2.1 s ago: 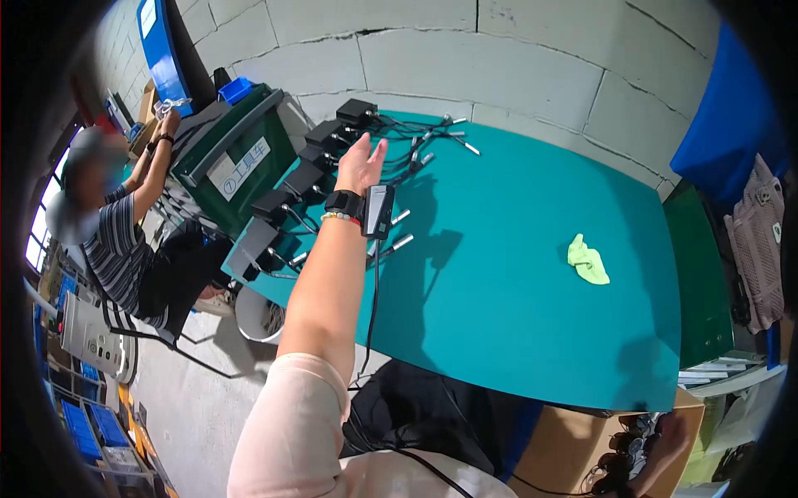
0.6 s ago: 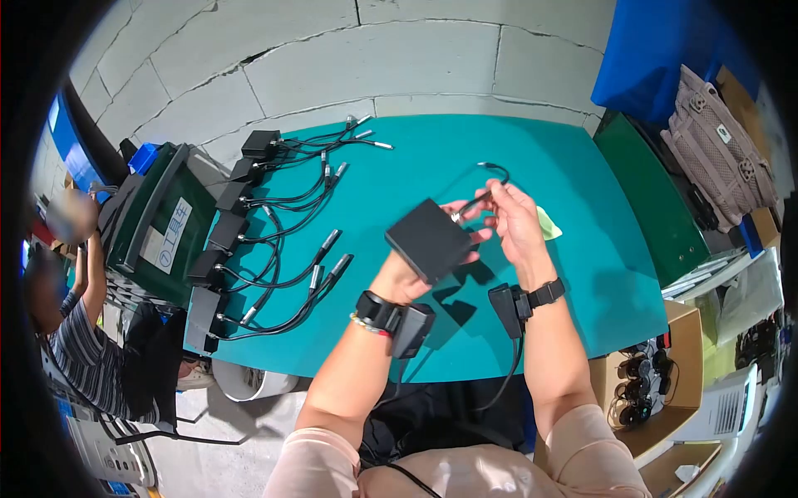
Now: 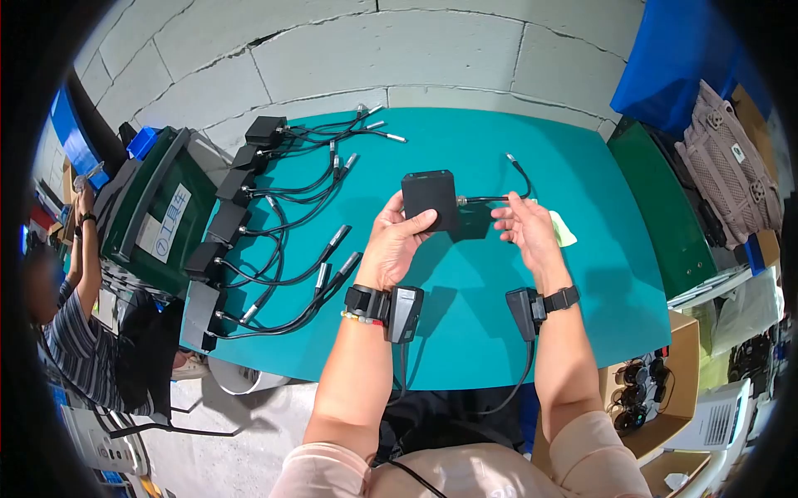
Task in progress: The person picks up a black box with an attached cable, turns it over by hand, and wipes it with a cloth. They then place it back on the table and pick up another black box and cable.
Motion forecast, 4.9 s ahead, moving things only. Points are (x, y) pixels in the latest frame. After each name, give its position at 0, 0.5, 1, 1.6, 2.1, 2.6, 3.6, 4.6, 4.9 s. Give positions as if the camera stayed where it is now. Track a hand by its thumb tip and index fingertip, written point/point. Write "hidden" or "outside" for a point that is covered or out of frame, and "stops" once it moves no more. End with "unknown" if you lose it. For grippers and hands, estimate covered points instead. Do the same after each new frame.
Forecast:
black box with attached cable: (429, 200) (437, 201) (459, 220) (433, 204) (432, 205) (428, 205) (445, 207) (400, 223) (401, 224)
light green cloth: (561, 229) (536, 214) (466, 193) (433, 235) (450, 224) (558, 241) stops
left hand: (435, 212)/(427, 190) (438, 218)/(428, 191) (467, 235)/(458, 210) (411, 194)/(430, 197) (411, 195)/(428, 195) (405, 191)/(427, 189) (448, 229)/(443, 181) (369, 189)/(399, 195) (372, 184)/(399, 202)
right hand: (514, 193)/(504, 198) (540, 221)/(543, 209) (483, 217)/(481, 199) (456, 252)/(441, 233) (477, 236)/(461, 232) (513, 206)/(522, 194) (477, 213)/(468, 203) (500, 199)/(494, 226) (498, 212)/(503, 205)

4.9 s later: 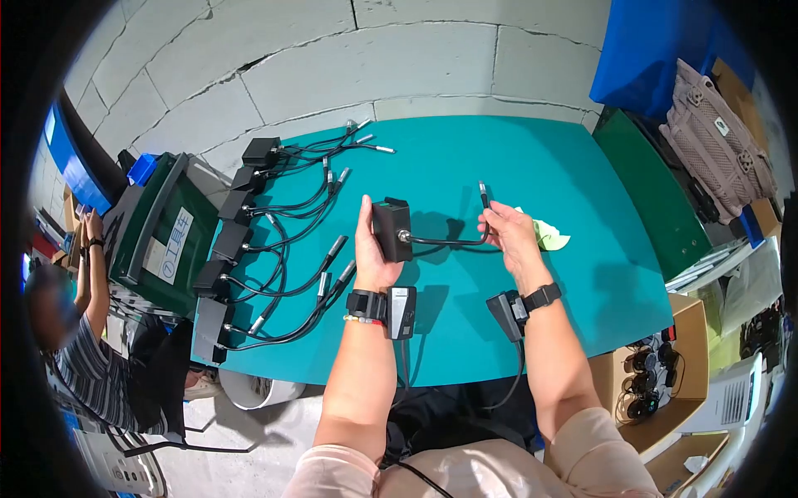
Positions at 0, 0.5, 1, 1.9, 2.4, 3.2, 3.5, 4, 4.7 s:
black box with attached cable: (391, 229) (389, 212) (392, 214) (388, 214) (416, 219) (391, 209) (391, 210) (393, 213) (400, 220)
light green cloth: (547, 234) (547, 234) (519, 185) (538, 201) (520, 201) (526, 219) stops
left hand: (362, 195)/(388, 209) (375, 202)/(380, 204) (384, 203)/(389, 201) (373, 204)/(383, 204) (404, 212)/(407, 203) (377, 201)/(384, 201) (375, 201)/(381, 204) (377, 203)/(382, 207) (375, 200)/(399, 188)
right hand: (485, 211)/(491, 204) (499, 198)/(495, 195) (518, 192)/(521, 179) (537, 217)/(544, 200) (491, 221)/(510, 221) (491, 196)/(481, 184) (482, 201)/(470, 193) (468, 221)/(456, 207) (477, 210)/(462, 202)

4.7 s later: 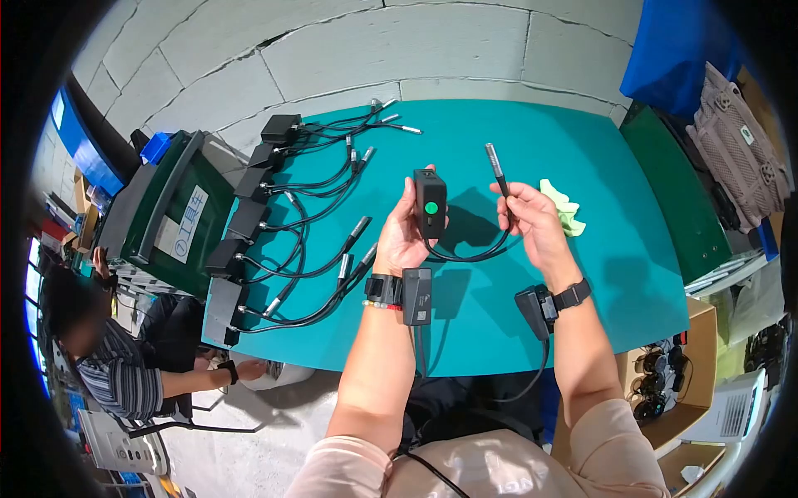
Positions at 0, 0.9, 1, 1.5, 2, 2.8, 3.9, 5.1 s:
black box with attached cable: (430, 203) (418, 178) (422, 173) (435, 167) (425, 166) (409, 183) (393, 202) (449, 212)
left hand: (404, 181)/(429, 170) (396, 181)/(416, 179) (399, 183)/(419, 179) (390, 181)/(401, 168) (393, 184)/(410, 167) (379, 177)/(398, 175) (352, 185)/(396, 179) (423, 188)/(450, 179)
right hand: (511, 196)/(495, 188) (523, 188)/(511, 180) (524, 190)/(514, 183) (507, 204)/(499, 204) (500, 202)/(496, 207) (504, 197)/(495, 198) (560, 174)/(536, 173) (555, 180)/(538, 167)

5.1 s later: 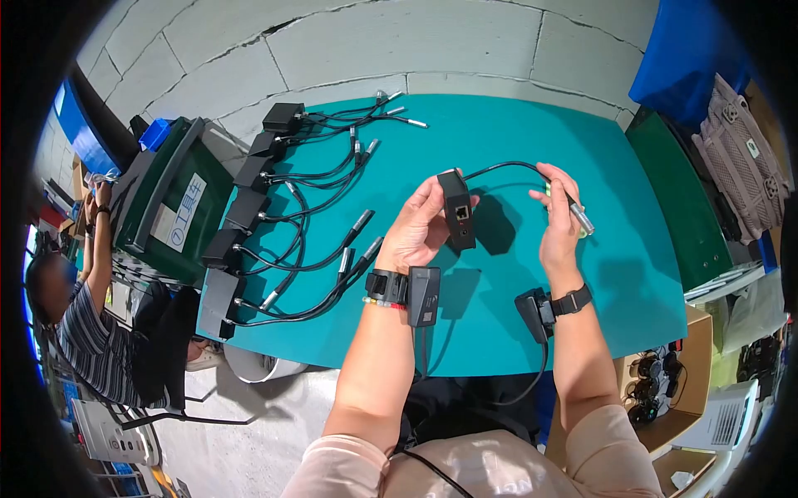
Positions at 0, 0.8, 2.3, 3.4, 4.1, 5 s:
black box with attached cable: (456, 209) (395, 192) (468, 182) (473, 205) (422, 164) (422, 195)
left hand: (432, 184)/(458, 175) (383, 180)/(414, 175) (464, 186)/(437, 165) (451, 182)/(462, 193) (395, 169)/(417, 168) (390, 175)/(419, 170)
right hand: (565, 182)/(548, 168) (537, 185)/(534, 179) (494, 201)/(482, 199) (513, 187)/(504, 210) (540, 182)/(530, 176) (548, 178)/(519, 167)

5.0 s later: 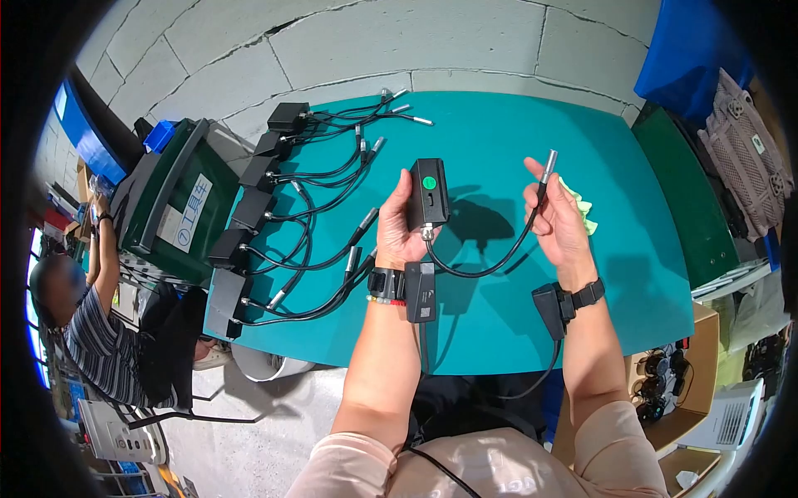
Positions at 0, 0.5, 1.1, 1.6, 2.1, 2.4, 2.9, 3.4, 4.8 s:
black box with attached cable: (428, 193) (430, 184) (433, 177) (452, 185) (458, 192) (450, 184) (415, 171) (448, 187) (478, 193)
light green cloth: (581, 210) (581, 210) (581, 210) (581, 210) (581, 210) (581, 210) (581, 210) (581, 210) (509, 219)
left hand: (395, 173)/(424, 167) (409, 172)/(424, 174) (409, 172)/(420, 172) (416, 168)/(436, 162) (434, 174)/(441, 159) (433, 174)/(439, 169) (396, 177)/(406, 172) (430, 179)/(438, 175) (478, 191)/(460, 183)
right hand: (554, 175)/(525, 163) (534, 187)/(530, 162) (530, 186)/(521, 167) (532, 185)/(518, 174) (528, 190)/(512, 179) (522, 188)/(520, 169) (549, 181)/(540, 182) (495, 215)/(496, 192) (505, 204)/(501, 187)

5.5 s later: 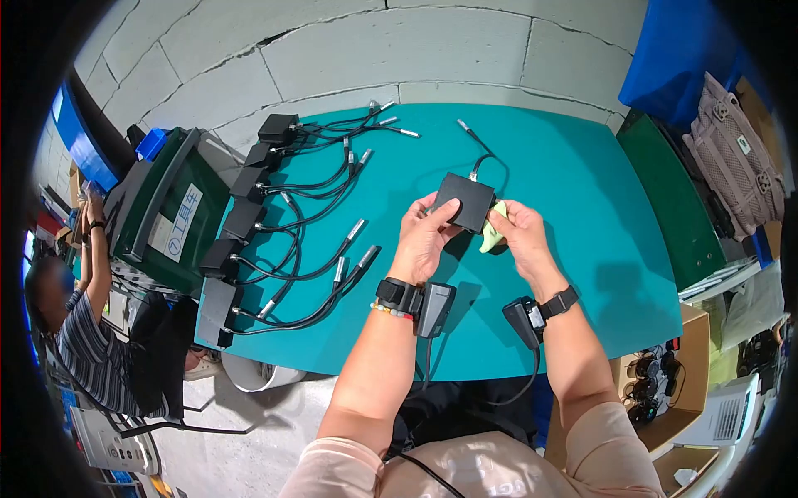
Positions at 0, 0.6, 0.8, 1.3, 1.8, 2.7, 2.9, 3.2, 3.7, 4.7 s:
black box with attached cable: (464, 203) (458, 209) (463, 217) (481, 232) (462, 205) (434, 191) (427, 187) (421, 185) (429, 182) (439, 188)
light green cloth: (495, 227) (533, 207) (531, 213) (547, 224) (547, 224) (547, 224) (547, 224) (547, 224) (547, 224) hidden
left hand: (452, 199)/(446, 195) (454, 200)/(451, 190) (468, 219)/(463, 195) (482, 243)/(478, 201) (458, 207)/(449, 190) (432, 213)/(433, 179) (424, 211)/(425, 176) (420, 201)/(418, 174) (432, 206)/(424, 168) (442, 205)/(431, 168)
right hand: (490, 213)/(487, 211) (538, 202)/(548, 188) (537, 190)/(546, 178) (527, 204)/(532, 181) (536, 192)/(533, 170) (589, 185)/(563, 167) (592, 190)/(578, 177) (594, 195)/(584, 185) (553, 187)/(545, 177) (544, 190)/(539, 179)

